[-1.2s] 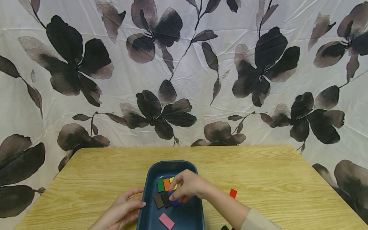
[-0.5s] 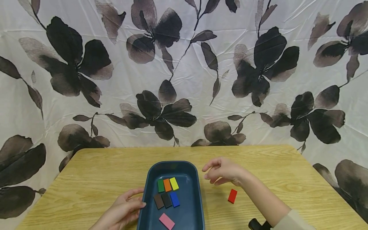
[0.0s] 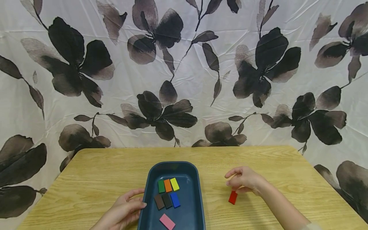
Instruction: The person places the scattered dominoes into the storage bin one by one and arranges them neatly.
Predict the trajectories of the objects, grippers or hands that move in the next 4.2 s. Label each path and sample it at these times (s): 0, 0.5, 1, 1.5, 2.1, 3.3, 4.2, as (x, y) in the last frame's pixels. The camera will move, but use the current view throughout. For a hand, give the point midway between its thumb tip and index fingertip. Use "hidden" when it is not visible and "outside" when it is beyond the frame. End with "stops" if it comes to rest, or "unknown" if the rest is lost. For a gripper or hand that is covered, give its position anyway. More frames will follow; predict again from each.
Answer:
red domino: (233, 197) (233, 197) (233, 197) (231, 195) (230, 198) (208, 180) (181, 194)
right hand: (220, 180) (226, 189) (225, 194) (222, 195) (219, 194) (201, 174) (173, 187)

